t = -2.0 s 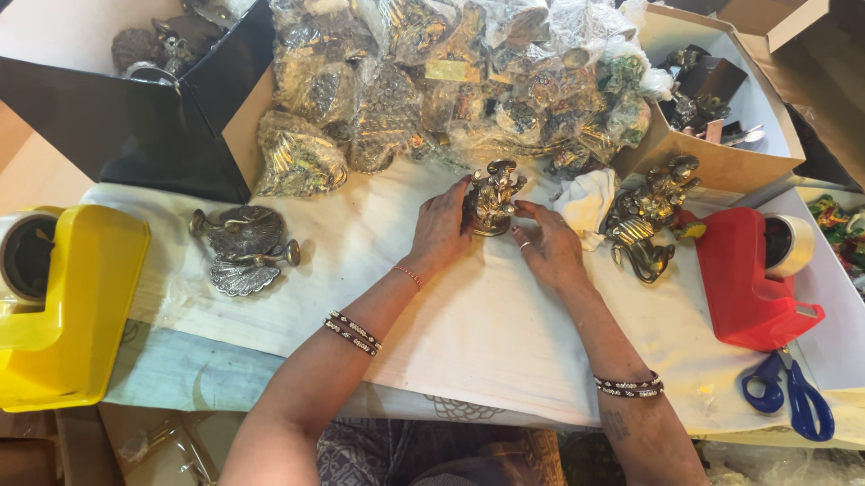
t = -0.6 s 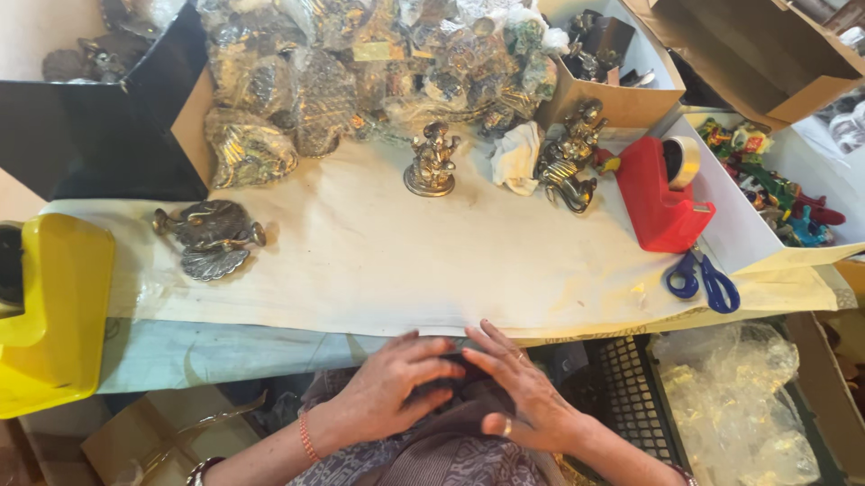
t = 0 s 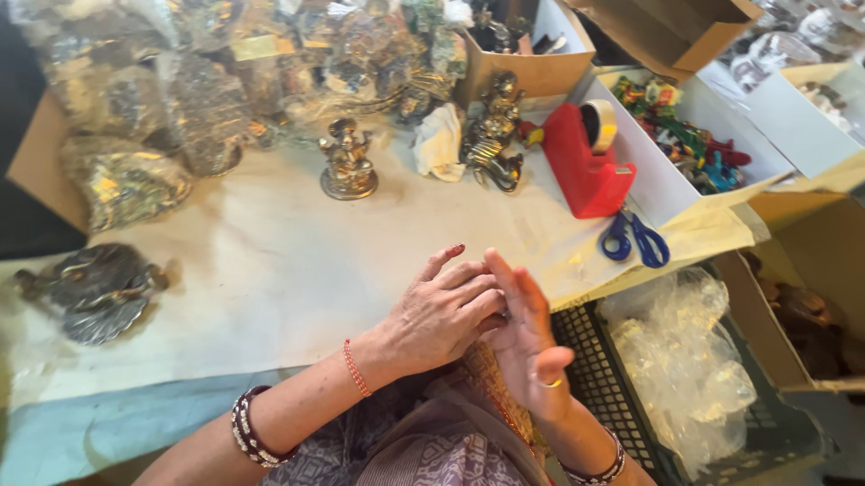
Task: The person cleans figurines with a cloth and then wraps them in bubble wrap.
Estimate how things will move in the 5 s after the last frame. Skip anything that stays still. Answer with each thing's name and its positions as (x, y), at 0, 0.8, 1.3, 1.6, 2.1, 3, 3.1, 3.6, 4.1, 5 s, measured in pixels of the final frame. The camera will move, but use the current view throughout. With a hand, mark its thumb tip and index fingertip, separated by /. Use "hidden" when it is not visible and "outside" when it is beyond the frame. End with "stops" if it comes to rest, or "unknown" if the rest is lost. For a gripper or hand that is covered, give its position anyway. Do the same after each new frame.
clear bubble wrap sheet: hidden (680, 358) (783, 339) (689, 234) (333, 195) (303, 179) (296, 181) (292, 182) (290, 175) (272, 172)
small scrap of clear plastic: hidden hidden hidden hidden hidden (393, 250) (393, 250) (393, 250) (393, 250) (671, 356)
left hand: (488, 331)/(495, 311) (407, 229)/(405, 216) (408, 230)/(408, 215) (405, 222)/(403, 210) (376, 194)/(377, 187) (322, 167)/(321, 153) (309, 164)/(307, 148) (304, 163)/(304, 152) (300, 160)/(305, 150) (280, 157)/(282, 149)
right hand: (572, 355)/(521, 263) (655, 395)/(679, 381) (803, 351)/(799, 347) (681, 242)/(678, 231) (400, 216)/(415, 194) (649, 328)/(669, 328) (645, 324)/(673, 324) (609, 257)/(622, 266) (421, 266)/(420, 220) (667, 350)/(665, 338)

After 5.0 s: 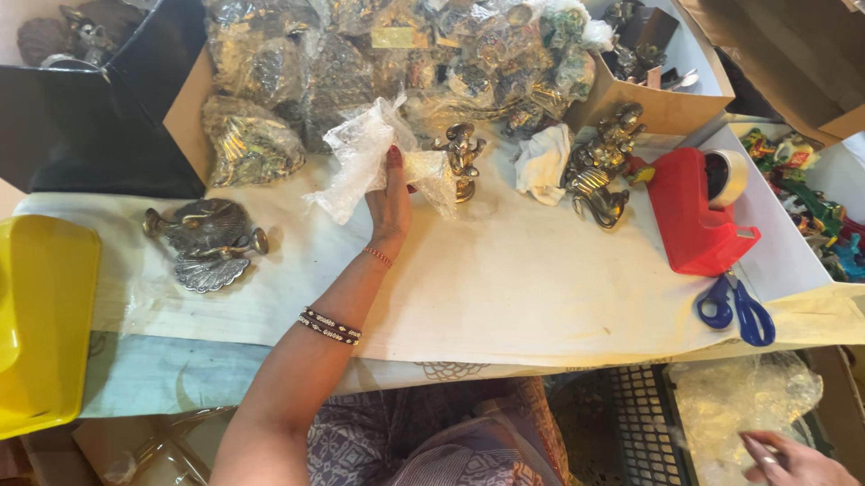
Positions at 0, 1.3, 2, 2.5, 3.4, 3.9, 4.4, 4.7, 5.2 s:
small brass Ganesha figurine with round base: (459, 161) (459, 161) (526, 147) (528, 128) stops
clear bubble wrap sheet: (381, 162) (404, 158) (416, 161) (432, 160) (444, 165) (447, 133) (433, 154) (441, 153) (481, 163)
left hand: (394, 150)/(394, 141) (420, 160)/(423, 159) (438, 175)/(441, 177) (445, 178)/(441, 171) (437, 167)/(424, 143) (381, 150)/(416, 145) (412, 159)/(414, 158) (421, 163)/(421, 157) (401, 153)/(400, 148)
right hand: (752, 443)/(751, 429) (505, 162)/(512, 137) (517, 163)/(552, 131) (472, 179)/(477, 164) (463, 188)/(464, 181) (433, 227)/(432, 181) (470, 172)/(488, 142) (487, 168)/(485, 165) (564, 131)/(562, 147)

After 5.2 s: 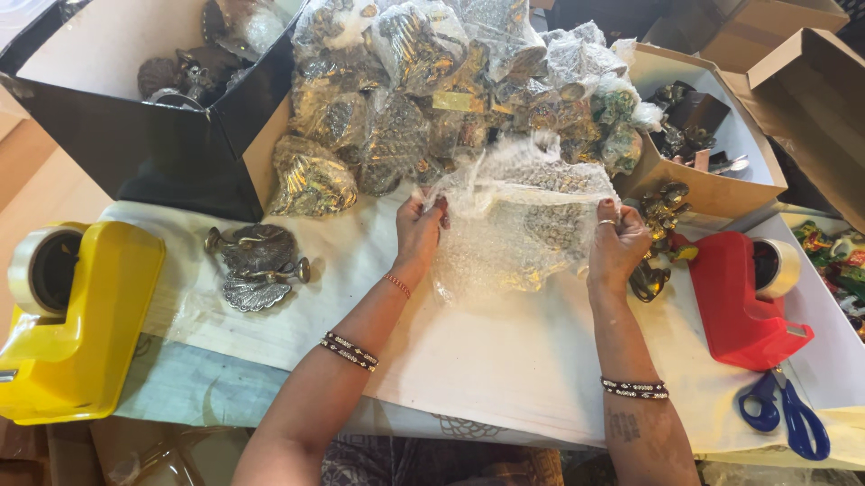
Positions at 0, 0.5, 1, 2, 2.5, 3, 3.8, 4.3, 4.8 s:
clear bubble wrap sheet: (520, 219) (508, 256) (493, 255) (497, 251) (495, 254) stops
left hand: (444, 200)/(445, 196) (478, 226)/(481, 218) (480, 219)/(483, 216) (492, 279)/(488, 244) (476, 249)/(484, 198) (480, 242)/(485, 235) (463, 217)/(463, 211) (485, 267)/(489, 232) (480, 257)/(462, 224)
right hand: (606, 198)/(603, 213) (571, 222)/(587, 193) (516, 274)/(518, 244) (495, 262)/(501, 231) (498, 265)/(496, 254) (508, 246)/(506, 233) (556, 211)/(558, 211) (496, 258)/(495, 229) (515, 235)/(516, 219)

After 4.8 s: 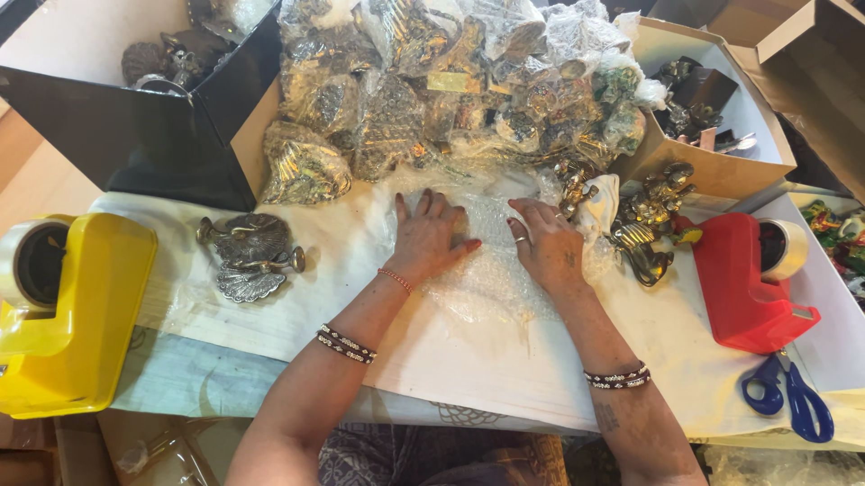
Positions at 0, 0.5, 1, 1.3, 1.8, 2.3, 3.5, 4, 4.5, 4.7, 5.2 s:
small brass Ganesha figurine with round base: (568, 190) (568, 190) (568, 190) (563, 192) (579, 192) (554, 199) (605, 212) (631, 204) (614, 215) (613, 214) (617, 195)
clear bubble wrap sheet: (488, 247) (489, 251) (489, 249) (491, 252) (491, 252) (483, 253) (542, 351) (510, 247) (461, 231) (465, 222) (480, 236)
left hand: (477, 247)/(459, 213) (490, 269)/(470, 208) (486, 260)/(461, 204) (488, 260)/(465, 207) (491, 264)/(487, 227) (497, 281)/(493, 252) (469, 376)/(507, 359) (448, 203)/(448, 213) (510, 301)/(521, 255) (501, 287)/(488, 274) (497, 288)/(506, 274)
right hand: (513, 223)/(514, 207) (501, 246)/(504, 219) (585, 194)/(600, 172) (564, 202)/(598, 178) (580, 197)/(609, 177) (559, 211)/(592, 186) (591, 201)/(620, 183) (610, 189)/(620, 184) (594, 200)/(623, 184) stops

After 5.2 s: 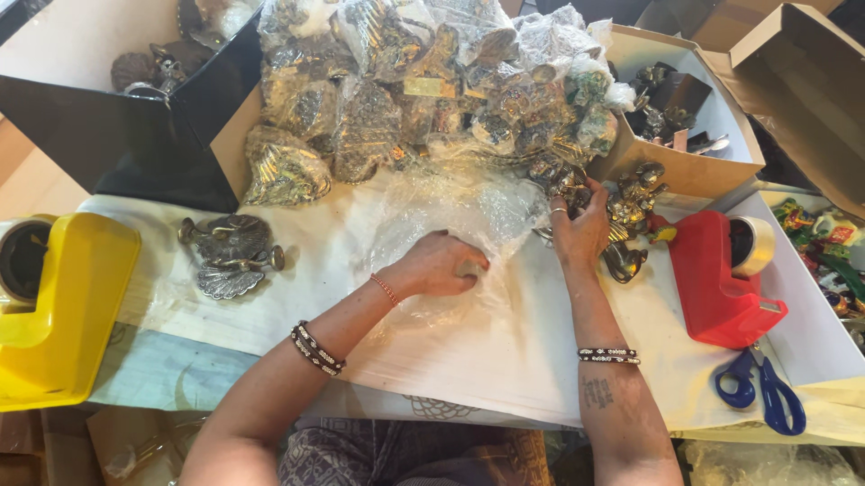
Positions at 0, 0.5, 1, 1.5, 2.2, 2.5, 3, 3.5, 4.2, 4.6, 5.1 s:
small brass Ganesha figurine with round base: (565, 188) (576, 195) (504, 208) (533, 207) (486, 214) (468, 224) (472, 249) (478, 245) (462, 244) stops
clear bubble wrap sheet: (453, 235) (451, 240) (435, 237) (436, 245) (446, 261) (446, 261) (446, 261) (446, 261) (446, 261) (441, 260) (460, 240)
left hand: (467, 284)/(478, 272) (498, 305)/(503, 260) (495, 305)/(498, 263) (502, 318)/(510, 283) (446, 213)/(452, 199) (441, 201)/(446, 195) (476, 249)/(466, 212) (471, 245)/(461, 205) (452, 218)/(446, 203) (405, 224)/(375, 199) (438, 197)/(449, 188)
right hand: (557, 200)/(590, 179) (561, 194)/(593, 183) (521, 210)/(545, 188) (532, 199)/(557, 183) (480, 221)/(505, 193) (458, 250)/(465, 221) (495, 259)/(490, 218) (487, 220)/(496, 209) (480, 220)/(480, 219) (480, 219)/(485, 214) (475, 233)/(482, 208)

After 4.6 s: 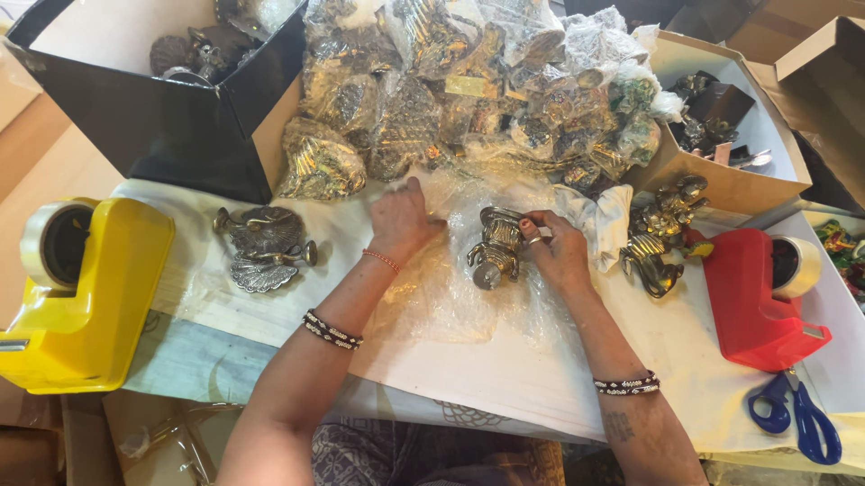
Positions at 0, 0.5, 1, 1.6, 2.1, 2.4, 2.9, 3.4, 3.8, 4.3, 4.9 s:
clear bubble wrap sheet: (478, 263) (502, 245) (517, 254) (530, 264) (527, 269) (522, 268) (523, 265) (507, 250) (499, 252) (502, 245) (495, 246)
left hand: (441, 224)/(412, 197) (479, 199)/(490, 189) (514, 257)/(526, 237) (534, 311)/(535, 299) (514, 260)/(529, 222) (516, 261)/(519, 224) (520, 270)/(522, 225) (509, 266)/(503, 201) (516, 246)/(506, 204) (491, 243)/(501, 208) (506, 238)/(487, 240)
right hand: (521, 224)/(525, 218) (514, 237)/(523, 211) (569, 203)/(569, 188) (587, 413)/(567, 382) (525, 417)/(512, 385) (588, 288)/(594, 283) (568, 269)/(576, 267) (508, 220)/(509, 213) (537, 202)/(514, 197) (577, 202)/(568, 204) (521, 216)/(525, 205)

